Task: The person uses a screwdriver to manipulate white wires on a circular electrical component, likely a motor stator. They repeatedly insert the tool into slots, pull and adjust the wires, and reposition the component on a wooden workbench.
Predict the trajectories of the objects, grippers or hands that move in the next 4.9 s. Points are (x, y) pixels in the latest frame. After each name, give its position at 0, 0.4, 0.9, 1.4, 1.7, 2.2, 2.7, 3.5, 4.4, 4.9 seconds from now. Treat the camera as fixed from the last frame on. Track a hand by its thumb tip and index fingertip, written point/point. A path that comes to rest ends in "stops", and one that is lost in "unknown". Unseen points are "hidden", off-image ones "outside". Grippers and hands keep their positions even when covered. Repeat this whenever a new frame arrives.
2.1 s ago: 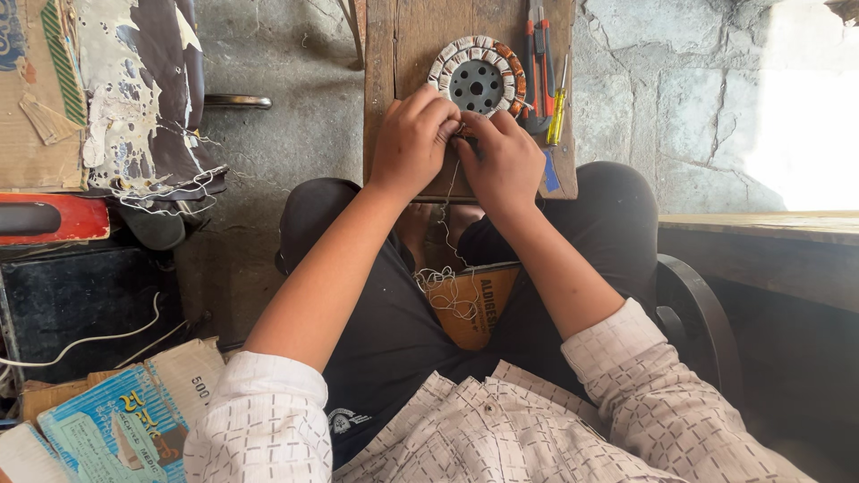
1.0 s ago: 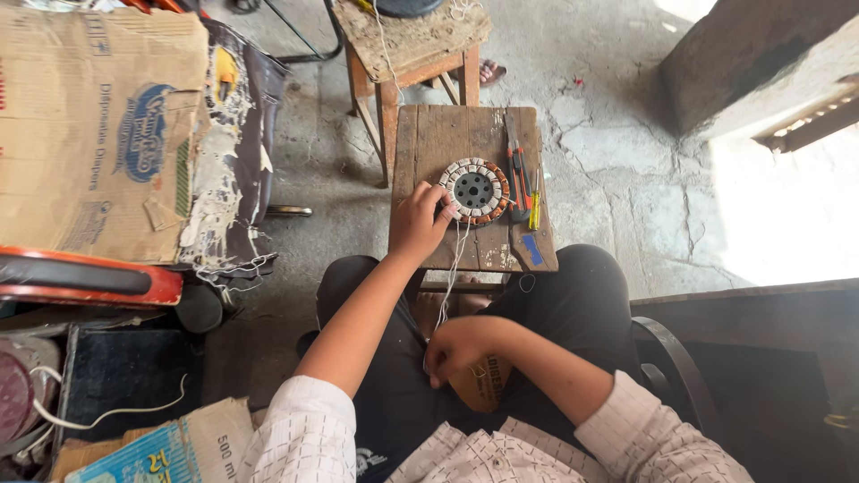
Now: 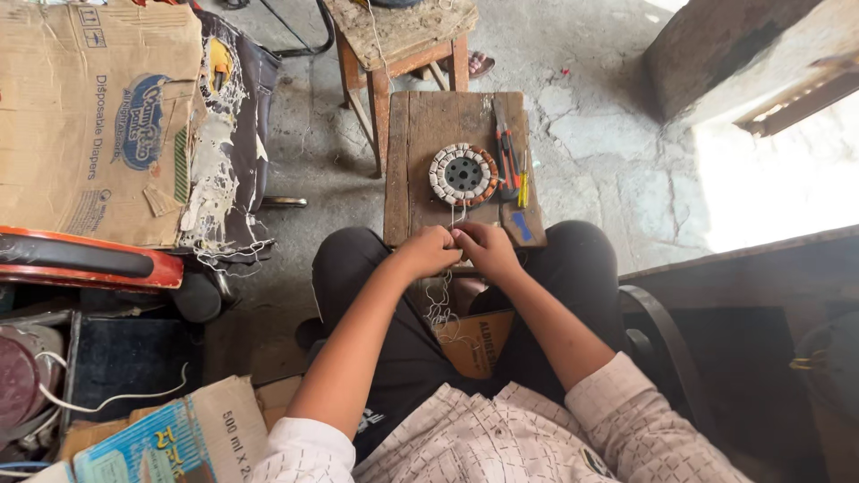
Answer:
white binding string: (443, 288) (444, 278) (459, 264) (460, 225) (454, 231) (463, 232) (463, 230) (465, 227) (470, 232) (471, 233)
left hand: (464, 259)/(456, 265) (451, 256)/(443, 269) (458, 221)/(449, 236) (458, 217)/(452, 230) (455, 219)/(447, 230) (451, 223)/(445, 227) (450, 224)/(446, 221) (441, 189)/(426, 206) (448, 211)/(443, 190) (450, 211)/(443, 190)
right hand: (452, 226)/(451, 218) (457, 206)/(471, 208) (466, 387)/(462, 380) (467, 207)/(483, 203) (459, 199)/(457, 186) (461, 187)/(460, 186) (454, 172)/(458, 166) (457, 176)/(458, 171) (466, 186)/(469, 181) (469, 212)/(461, 185)

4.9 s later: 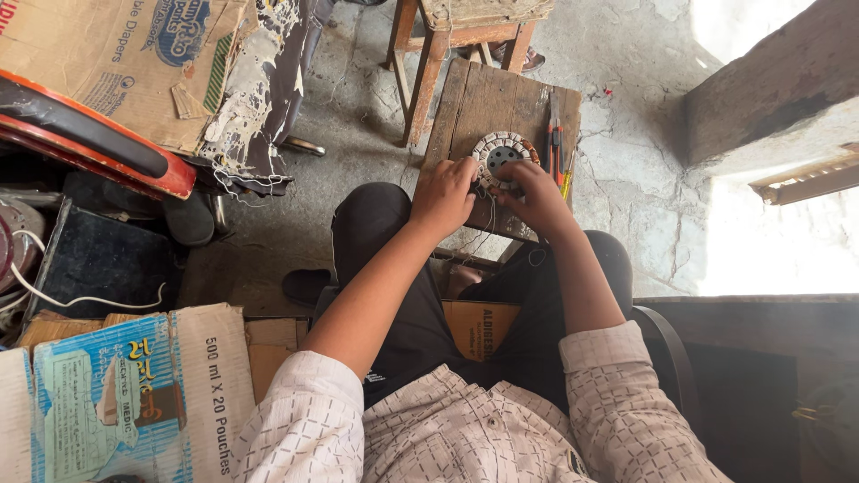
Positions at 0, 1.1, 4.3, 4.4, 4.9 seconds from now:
white binding string: (490, 221) (487, 219) (475, 197) (467, 196) (520, 223)
left hand: (473, 195)/(472, 172) (480, 181)/(466, 170) (459, 144)/(448, 155) stops
right hand: (494, 200)/(494, 172) (492, 181)/(496, 176) outside (820, 249)/(820, 220) (585, 324)/(565, 324)

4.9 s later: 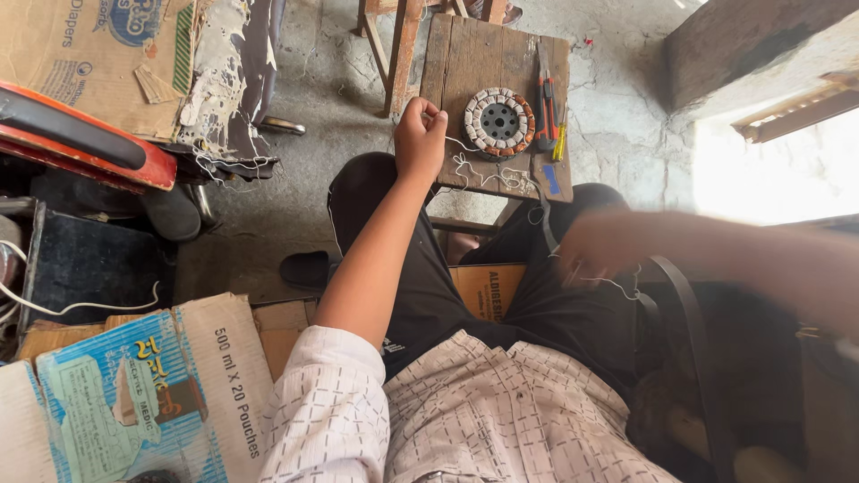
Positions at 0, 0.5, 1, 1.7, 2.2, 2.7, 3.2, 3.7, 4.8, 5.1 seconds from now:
round motor stator with white and copper coils: (499, 122) (499, 122) (499, 122) (499, 122) (499, 122) (499, 122) (493, 124) (485, 127) (476, 129) (476, 132)
white binding string: (517, 182) (509, 191) (498, 187) (476, 185) (448, 193) (470, 191) (461, 225) (517, 204) (468, 166) (464, 169)
left hand: (445, 110)/(436, 114) (451, 117)/(442, 120) (461, 127)/(450, 118) (467, 141)/(455, 146) (451, 149)/(452, 145) (456, 171)/(449, 164) (464, 163)/(463, 157) (455, 160)/(455, 160) stops
right hand: (587, 276)/(568, 278) (578, 266)/(571, 269) (499, 225)/(498, 210) (479, 226)/(482, 213) (456, 247)/(457, 236) (486, 169)/(489, 162) (473, 265)/(467, 257) (502, 157)/(508, 164) (486, 153)/(489, 162) (483, 156)/(488, 158)

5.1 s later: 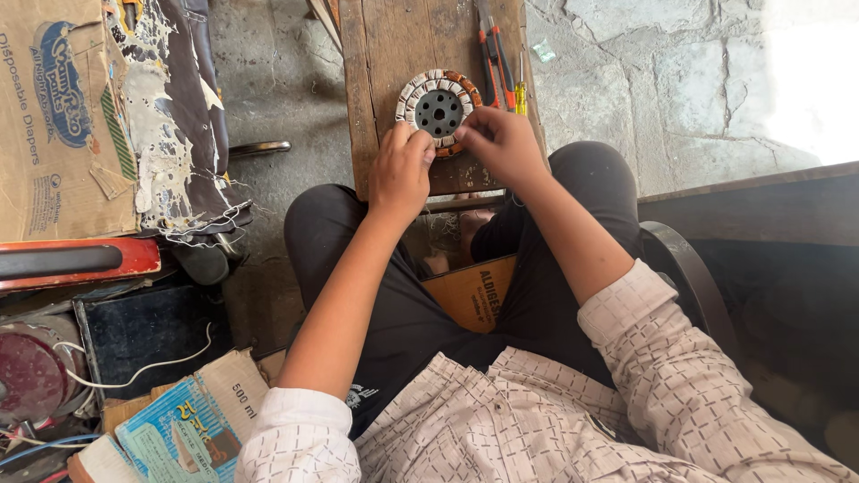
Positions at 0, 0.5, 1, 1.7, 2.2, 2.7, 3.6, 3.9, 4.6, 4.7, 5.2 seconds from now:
white binding string: (440, 154) (436, 219) (443, 165) (429, 178) (435, 189) (457, 238) (514, 250) (481, 208) (468, 218) (465, 219) (514, 241)
left hand: (431, 148)/(426, 152) (437, 142)/(430, 142) (440, 166)/(439, 161) (419, 150)/(419, 152) (444, 138)/(443, 151) (445, 156)/(426, 168) (434, 162)/(412, 168) (446, 171)/(420, 170) (429, 154)/(419, 150) stops
right hand: (457, 134)/(465, 133) (443, 153)/(447, 148) (467, 150)/(478, 147) (440, 149)/(441, 143) (438, 171)/(443, 160) (466, 474)/(458, 438) (606, 326)/(616, 276) (534, 188)/(549, 159) (467, 151)/(473, 154) (490, 143)/(487, 147) outside

